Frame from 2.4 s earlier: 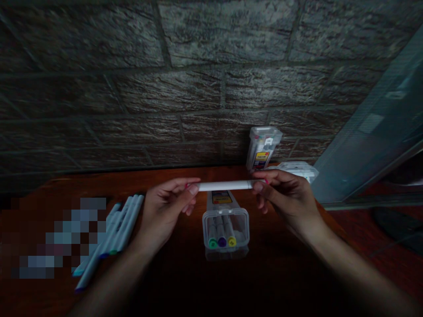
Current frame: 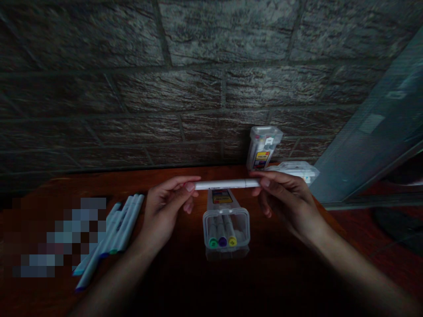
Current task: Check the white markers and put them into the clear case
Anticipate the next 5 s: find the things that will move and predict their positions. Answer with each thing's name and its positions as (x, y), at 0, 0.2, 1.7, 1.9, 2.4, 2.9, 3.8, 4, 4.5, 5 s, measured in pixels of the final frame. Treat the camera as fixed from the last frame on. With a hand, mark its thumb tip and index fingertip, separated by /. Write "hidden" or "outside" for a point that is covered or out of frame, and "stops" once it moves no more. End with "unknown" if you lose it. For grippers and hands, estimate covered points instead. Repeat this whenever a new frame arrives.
white marker with pink ends: (227, 184) (226, 183) (226, 187) (228, 191) (227, 194) (227, 197) (226, 191) (226, 195) (226, 191) (226, 187)
left hand: (194, 184)/(199, 178) (192, 184)/(198, 177) (203, 190)/(203, 185) (208, 193)/(204, 189) (205, 192)/(205, 194) (211, 196)/(206, 199) (211, 194)/(206, 189) (212, 195)/(207, 193) (206, 190)/(206, 188) (201, 186)/(201, 184)
right hand: (260, 180)/(252, 175) (262, 178)/(252, 174) (249, 189)/(251, 183) (245, 193)/(253, 188) (242, 195)/(253, 190) (241, 195)/(253, 196) (242, 195)/(246, 189) (240, 197)/(248, 193) (244, 191)/(248, 190) (248, 188)/(253, 185)

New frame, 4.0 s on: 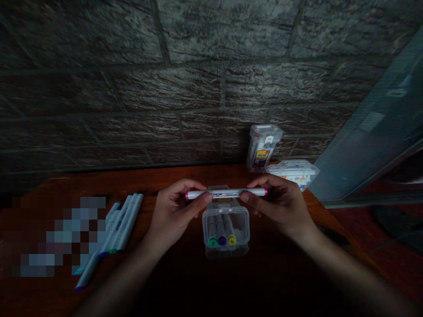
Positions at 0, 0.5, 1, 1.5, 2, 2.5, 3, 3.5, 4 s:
white marker with pink ends: (226, 194) (226, 190) (225, 186) (225, 182) (225, 180) stops
left hand: (211, 194)/(206, 192) (205, 189)/(206, 187) (201, 185)/(200, 183) (197, 182)/(199, 178) (190, 180)/(197, 173) (188, 179)/(195, 171) (189, 179)/(195, 170) (184, 181)/(194, 170) (185, 180)/(195, 171)
right hand: (240, 196)/(248, 192) (244, 190)/(248, 189) (248, 187)/(253, 184) (256, 180)/(253, 176) (261, 175)/(254, 172) (264, 174)/(255, 171) (267, 172)/(256, 169) stops

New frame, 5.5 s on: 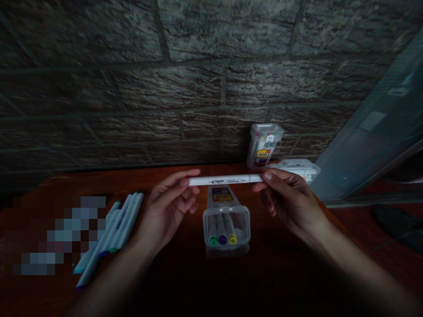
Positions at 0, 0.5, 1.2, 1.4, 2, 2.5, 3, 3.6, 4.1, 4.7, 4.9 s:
white marker with pink ends: (227, 180) (227, 180) (226, 178) (227, 179) (224, 185) (232, 166) (241, 170) (239, 171) (239, 170) (252, 187) (254, 194)
left hand: (192, 182)/(198, 171) (196, 180)/(201, 174) (197, 182)/(198, 171) (196, 184)/(196, 172) (203, 194)/(202, 178) (225, 164)/(225, 151) (242, 163)/(242, 154) (237, 166)/(249, 148) (240, 170)/(246, 149) (257, 199)/(280, 176) (256, 200)/(271, 178)
right hand: (264, 173)/(258, 179) (260, 177)/(253, 170) (256, 183)/(252, 173) (256, 187)/(254, 173) (247, 190)/(243, 179) (237, 178)/(238, 174) (239, 186)/(239, 180) (238, 188)/(235, 179) (239, 186)/(239, 180) (245, 184)/(243, 184) (244, 183)/(242, 180)

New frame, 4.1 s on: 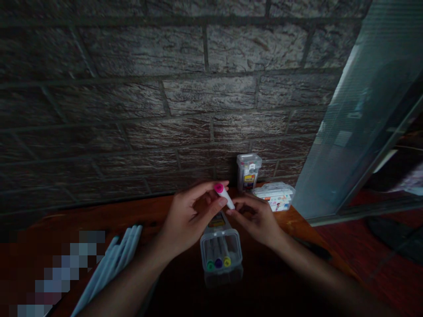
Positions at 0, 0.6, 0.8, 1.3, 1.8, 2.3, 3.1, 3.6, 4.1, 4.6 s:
white marker with pink ends: (227, 198) (236, 212) (239, 218) (235, 204) (242, 218) (242, 222) (221, 195) (224, 190) (211, 199) (211, 204)
left hand: (225, 200)/(228, 184) (238, 221)/(249, 204) (239, 222)/(246, 205) (235, 212)/(237, 205) (238, 220)/(243, 211) (237, 222)/(245, 213) (219, 195)/(216, 184) (214, 203)/(219, 197) (214, 197)/(214, 200) (216, 201)/(213, 206)
right hand: (229, 211)/(228, 205) (233, 209)/(232, 209) (233, 208)/(231, 206) (228, 215)/(229, 214) (230, 213)/(230, 212) (231, 213)/(229, 209) (232, 208)/(233, 202) (230, 192)/(234, 186) (211, 205)/(206, 196) (212, 211)/(205, 203)

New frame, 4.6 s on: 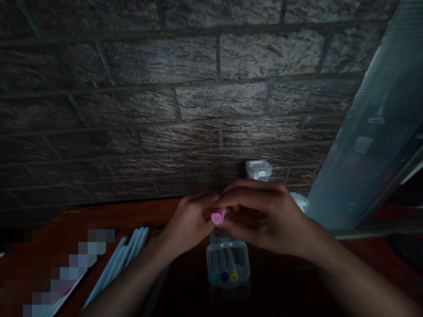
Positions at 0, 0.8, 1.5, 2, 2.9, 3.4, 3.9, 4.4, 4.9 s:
white marker with pink ends: (219, 214) (221, 220) (231, 213) (242, 209) (284, 261) (267, 267) (253, 271) (241, 276) (241, 270)
left hand: (223, 210)/(221, 215) (223, 208)/(226, 212) (223, 208)/(230, 205) (228, 219)/(225, 215) (229, 226)/(234, 220) (224, 221)/(232, 220) (225, 225)/(233, 225) stops
right hand: (220, 223)/(214, 214) (222, 226)/(216, 223) (231, 225)/(224, 218) (261, 219)/(250, 194) outside unknown

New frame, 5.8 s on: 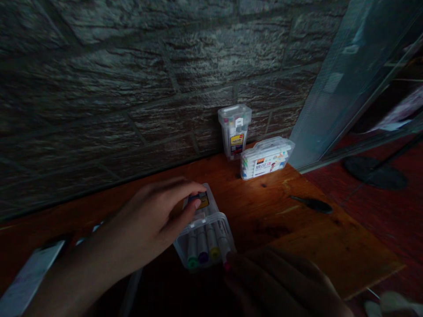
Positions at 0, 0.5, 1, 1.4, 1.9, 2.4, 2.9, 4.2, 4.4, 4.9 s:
white marker with pink ends: (222, 242) (219, 234) (216, 236) stops
white marker with dark ends: outside outside outside outside (62, 303) (109, 213) (158, 205) (168, 206) (170, 208) (173, 208)
left hand: (199, 201)/(210, 195) (199, 200)/(211, 193) (167, 189)/(179, 186) (95, 248)/(102, 245) (114, 252)/(118, 251) (164, 182)/(169, 173) (176, 193)/(179, 183) (179, 195)/(178, 189) (181, 196)/(180, 191) (177, 194)/(180, 189)
right hand: (247, 266)/(229, 267) (240, 263)/(223, 253) (238, 208)/(228, 210) (220, 173)/(215, 170) (224, 179)/(217, 174) (229, 162)/(222, 160) (222, 172)/(218, 169) (216, 185)/(217, 176) (214, 188)/(219, 179) (217, 184)/(220, 180)

